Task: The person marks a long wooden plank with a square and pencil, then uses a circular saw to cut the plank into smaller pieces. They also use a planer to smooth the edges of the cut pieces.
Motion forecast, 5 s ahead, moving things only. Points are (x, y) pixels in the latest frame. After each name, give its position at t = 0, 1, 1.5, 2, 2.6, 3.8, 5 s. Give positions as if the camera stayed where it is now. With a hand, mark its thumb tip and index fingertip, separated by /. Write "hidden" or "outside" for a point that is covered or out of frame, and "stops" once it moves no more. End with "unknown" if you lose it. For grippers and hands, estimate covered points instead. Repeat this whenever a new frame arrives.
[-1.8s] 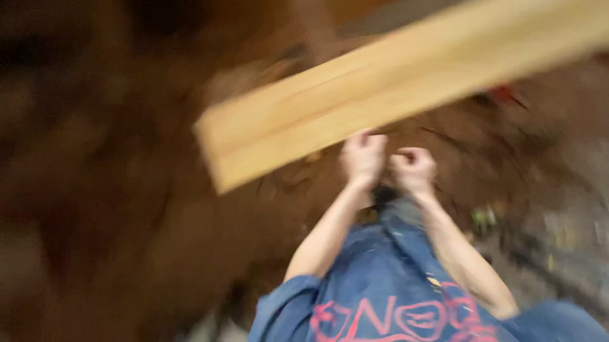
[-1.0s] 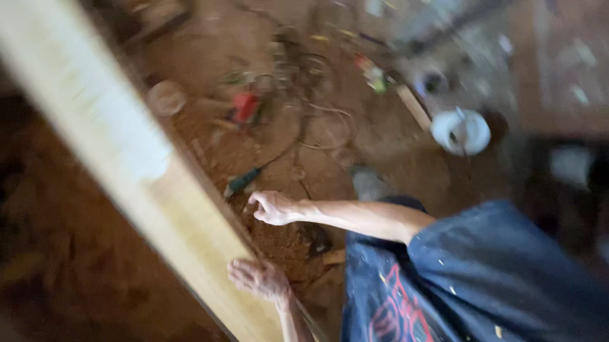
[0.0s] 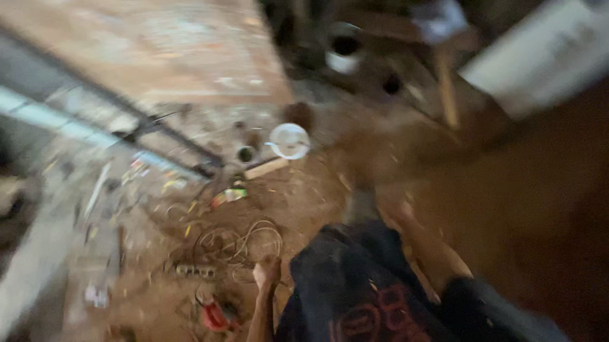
left hand: (277, 254)/(275, 257) (260, 288)/(267, 290) (155, 300)/(169, 295) (30, 321)/(43, 315) outside outside outside
right hand: (365, 191)/(368, 197) (223, 204)/(225, 209) (129, 227)/(135, 228) outside outside outside outside

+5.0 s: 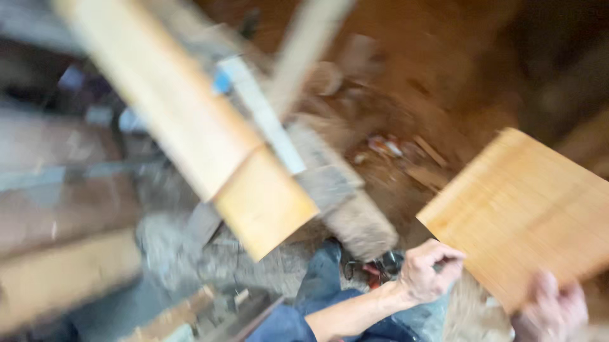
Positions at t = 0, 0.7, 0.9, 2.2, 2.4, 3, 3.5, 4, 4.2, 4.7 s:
small square wooden board: (521, 217) (253, 201) (226, 150) (202, 150) stops
red electric planer: (243, 92) (243, 92) (243, 92) (243, 92) (243, 92) (243, 92) (243, 92) (240, 89) (225, 106) (95, 142)
left hand: (452, 260)/(453, 255) (232, 240)/(238, 231) (237, 246)/(237, 239) (177, 291)/(173, 286) (157, 270)/(155, 268) (145, 182)/(145, 185) (183, 150)/(184, 152) (204, 151)/(206, 153) (197, 160)/(199, 163) (136, 169)/(138, 170)
right hand: (525, 259)/(524, 261) (291, 190)/(290, 187) (258, 142)/(261, 143) (141, 249)/(138, 242) (127, 230)/(135, 228) (169, 162)/(173, 166) (235, 119)/(238, 121) (247, 97)/(253, 88) (236, 109)/(238, 109) (111, 148)/(118, 158)

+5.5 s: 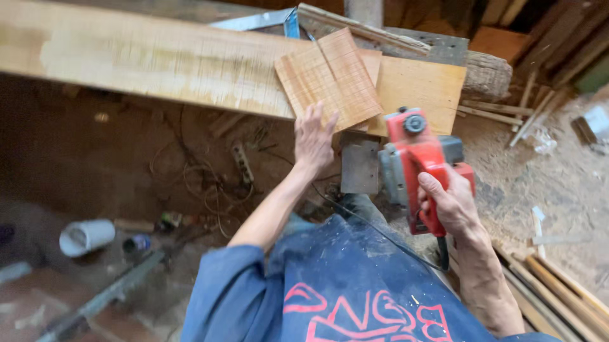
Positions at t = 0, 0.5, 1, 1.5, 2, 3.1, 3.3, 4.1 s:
small square wooden board: (328, 81) (250, 49) (242, 100) (202, 50) (238, 89) (234, 86) (239, 83) (245, 81)
red electric planer: (421, 173) (434, 156) (351, 121) (343, 128) (345, 124) (345, 127) stops
left hand: (320, 147)/(332, 114) (266, 114)/(256, 92) (249, 141)/(249, 135) (210, 116)/(197, 101) (257, 124)/(267, 105) (252, 129)/(247, 101) (258, 116)/(261, 86) (245, 117)/(244, 121)
right hand: (423, 178)/(421, 181) (433, 164)/(434, 159) (358, 119)/(362, 123) (347, 134)/(349, 127) (349, 137)/(353, 134) (348, 136)/(352, 130) (348, 135)/(353, 133) (350, 134)/(350, 122)

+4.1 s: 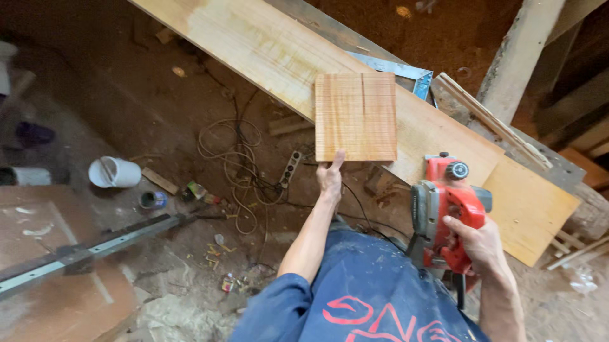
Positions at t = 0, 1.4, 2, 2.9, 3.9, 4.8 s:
small square wooden board: (356, 117) (383, 91) (384, 88) (392, 125) (346, 122) (343, 106)
red electric planer: (447, 214) (491, 215) (442, 166) (378, 28) (505, 202) (445, 195)
left hand: (342, 150)/(334, 150) (405, 144)/(380, 117) (399, 149)/(391, 125) (404, 151)/(387, 124) (337, 78)/(355, 73) (349, 139)/(361, 118)
right hand: (446, 218)/(448, 204) (562, 237)/(511, 223) (494, 167)/(463, 174) outside/(378, 11) (548, 192)/(517, 193) (465, 177)/(449, 188)

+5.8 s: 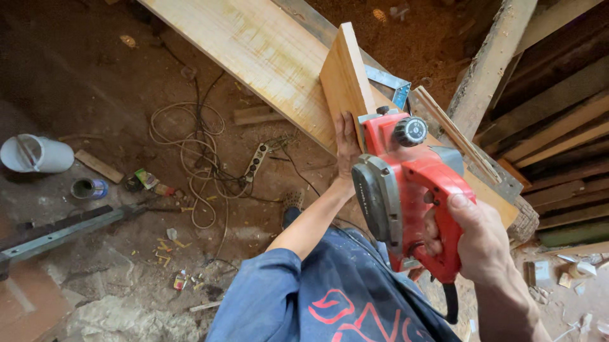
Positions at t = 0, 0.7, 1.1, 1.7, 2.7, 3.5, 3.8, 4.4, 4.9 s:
small square wooden board: (346, 81) (343, 80) (333, 84) (354, 117) (241, 154) (257, 164) (313, 157) (511, 235) (473, 228)
red electric planer: (407, 190) (398, 143) (380, 94) (362, 32) (346, 113) (329, 94) stops
left hand: (383, 147)/(366, 119) (375, 141)/(371, 124) (358, 147)/(352, 134) (376, 141)/(368, 115) (239, 203)/(228, 178) (243, 210)/(245, 184) (296, 213)/(301, 190) (473, 316)/(469, 302) (427, 234)/(434, 203)
right hand: (458, 196)/(424, 187) (441, 123)/(412, 134) (415, 50)/(388, 76) outside (351, 117)/(349, 110) (331, 99)/(325, 79) (418, 154)/(412, 147) (533, 276)/(533, 254) (502, 253)/(516, 251)

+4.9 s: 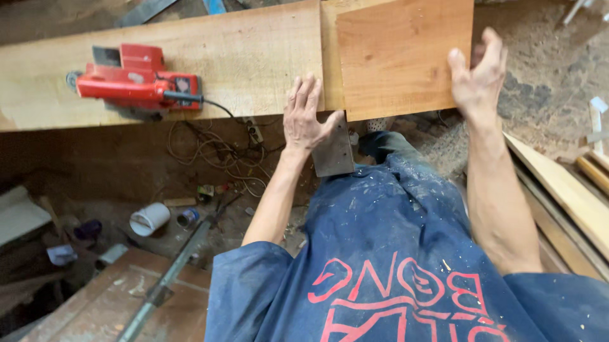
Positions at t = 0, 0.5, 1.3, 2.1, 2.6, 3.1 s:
small square wooden board: (404, 55) (387, 65) (385, 75) (381, 76) (382, 75) (377, 85)
left hand: (340, 114)/(317, 81) (334, 120)/(322, 80) (332, 112)/(330, 87) (327, 112)/(329, 89) (317, 58)/(313, 42) unknown
right hand: (454, 58)/(481, 35) (432, 81)/(447, 70) (421, 87)/(428, 71) (421, 88)/(427, 71) (433, 96)/(437, 97) (369, 105)/(365, 108)

